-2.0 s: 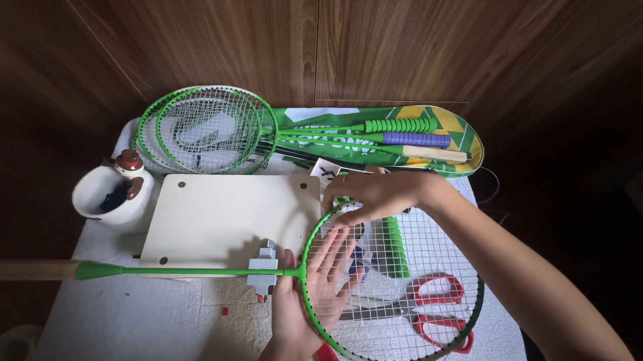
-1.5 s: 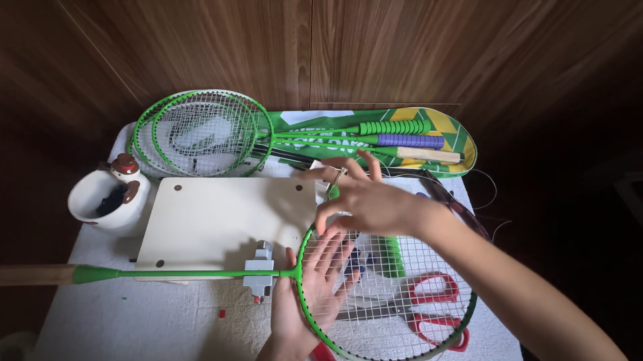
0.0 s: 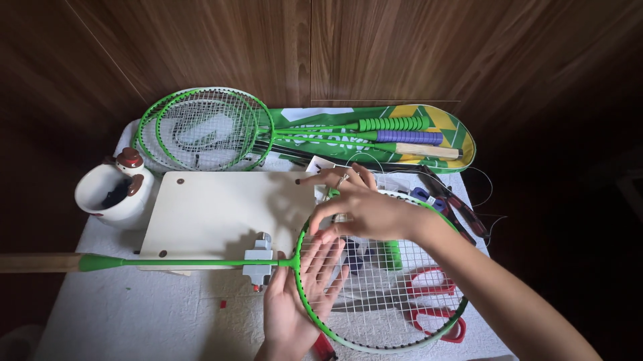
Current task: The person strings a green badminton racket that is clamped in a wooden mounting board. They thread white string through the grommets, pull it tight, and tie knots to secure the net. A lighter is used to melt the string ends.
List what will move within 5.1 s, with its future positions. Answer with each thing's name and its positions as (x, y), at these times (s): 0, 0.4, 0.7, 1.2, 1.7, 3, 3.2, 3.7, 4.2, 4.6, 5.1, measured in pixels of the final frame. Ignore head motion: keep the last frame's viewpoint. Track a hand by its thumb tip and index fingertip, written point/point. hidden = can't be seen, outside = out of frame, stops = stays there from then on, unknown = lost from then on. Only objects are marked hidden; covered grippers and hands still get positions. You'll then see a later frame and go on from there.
white racket string: (318, 237) (319, 234) (323, 240) (320, 237) (311, 240) (317, 239) (318, 241) (318, 240) (312, 245) (315, 251) (316, 242)
left hand: (281, 255)/(322, 235) (281, 256)/(319, 240) (282, 257)/(322, 237) (275, 261)/(315, 237) (274, 263)/(313, 237) (273, 265)/(316, 241) (271, 266)/(315, 242) (278, 262)/(323, 245) (282, 261)/(315, 243) stops
right hand: (326, 239)/(317, 236) (328, 241)/(321, 238) (336, 239)/(323, 240) (321, 241)/(303, 215) (312, 248)/(283, 198) (321, 247)/(286, 218) (322, 250)/(287, 222) (318, 241)/(290, 223) (324, 247)/(310, 246) (337, 254)/(327, 245) (331, 259)/(318, 243)

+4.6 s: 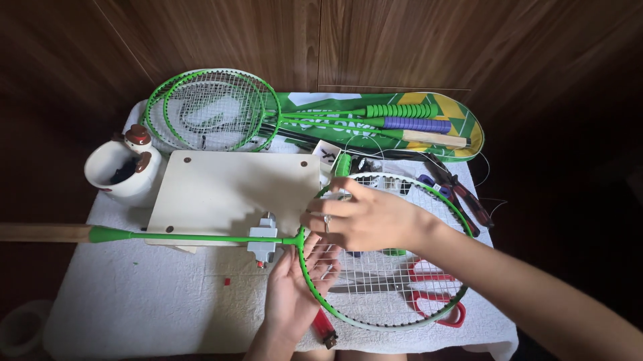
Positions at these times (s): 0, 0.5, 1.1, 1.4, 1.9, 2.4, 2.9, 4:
white racket string: (320, 235) (321, 226) (325, 225) (313, 230) (311, 238) (311, 237) (311, 237) (312, 250)
left hand: (289, 243)/(319, 231) (285, 242)/(318, 227) (285, 247)/(320, 231) (281, 254)/(315, 233) (278, 257)/(313, 237) (279, 258)/(313, 238) (279, 259)/(314, 237) (288, 255)/(315, 245)
right hand: (342, 237)/(332, 228) (336, 241)/(323, 225) (330, 231)/(313, 219) (325, 233)/(312, 232) (322, 238)/(314, 231) (326, 241)/(318, 236) (319, 240)/(298, 210) (328, 244)/(316, 241)

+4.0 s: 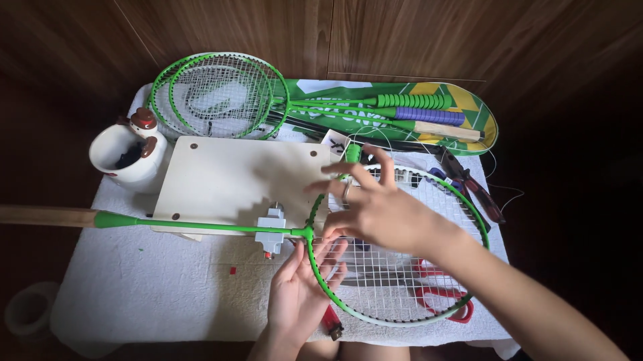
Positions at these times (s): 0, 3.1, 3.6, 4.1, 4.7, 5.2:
white racket string: (321, 239) (314, 276) (341, 303) (359, 319) (349, 303) (337, 254)
left hand: (296, 243)/(324, 234) (303, 283)/(309, 265) (332, 315)/(334, 289) (347, 335)/(349, 306) (343, 266)/(341, 227) (304, 282)/(306, 270)

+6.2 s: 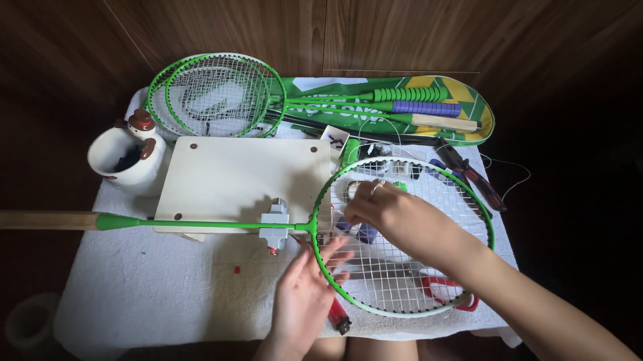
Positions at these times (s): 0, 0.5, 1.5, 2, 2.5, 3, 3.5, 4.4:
white racket string: (344, 227) (327, 239) (329, 249) (328, 251) (321, 248) (327, 249) (324, 249) (329, 261)
left hand: (303, 249)/(332, 239) (303, 248)/(330, 243) (303, 261)/(336, 249) (302, 263)/(329, 247) (302, 261)/(326, 244) (325, 259)/(339, 250) (334, 256)/(340, 249) (306, 265)/(329, 256)
right hand: (363, 224)/(354, 217) (348, 259)/(328, 243) (342, 257)/(334, 245) (335, 257)/(326, 240) (332, 256)/(317, 238) (330, 255)/(317, 230) (327, 257)/(320, 234) (350, 265)/(351, 247)

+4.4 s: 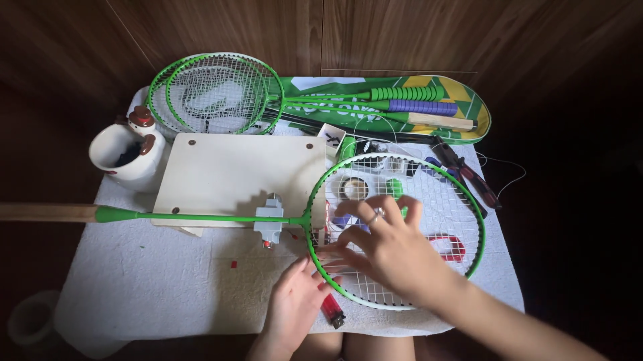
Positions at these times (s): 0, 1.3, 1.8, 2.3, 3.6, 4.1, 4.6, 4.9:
white racket string: (323, 253) (354, 310) (346, 269) (339, 257) (338, 254) (330, 267) stops
left hand: (301, 257)/(325, 249) (352, 319)/(359, 315) (320, 290)/(342, 306) (307, 272)/(325, 276) (300, 273)/(327, 256) (296, 272)/(320, 246) (296, 277)/(324, 257) (295, 280)/(324, 260)
right hand: (343, 256)/(344, 238) (378, 317)/(380, 295) (363, 262)/(360, 255) (356, 255)/(350, 245) (368, 257)/(349, 244) (352, 276)/(337, 260) (352, 291)/(338, 261) (351, 284)/(337, 264)

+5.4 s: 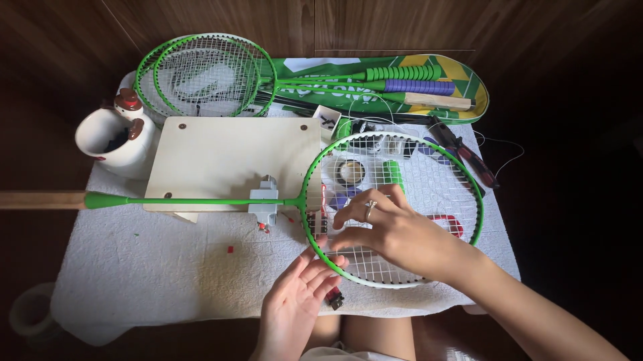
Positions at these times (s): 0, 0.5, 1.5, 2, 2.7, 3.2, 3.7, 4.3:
white racket string: (328, 246) (337, 241) (321, 244) (328, 238) (344, 230) (344, 230) (346, 251) (347, 297)
left hand: (295, 261)/(325, 241) (301, 253)/(333, 250) (301, 244)/(333, 236) (305, 241)/(345, 237) (310, 258)/(326, 248) (358, 257)/(339, 249) (345, 265)/(334, 258) (344, 300)/(331, 290)
right hand: (361, 257)/(333, 247) (362, 240)/(338, 228) (332, 246)/(320, 239) (334, 237)/(331, 231) (351, 235)/(349, 227) (351, 232)/(348, 224) (362, 227)/(359, 210) (357, 302)/(361, 302)

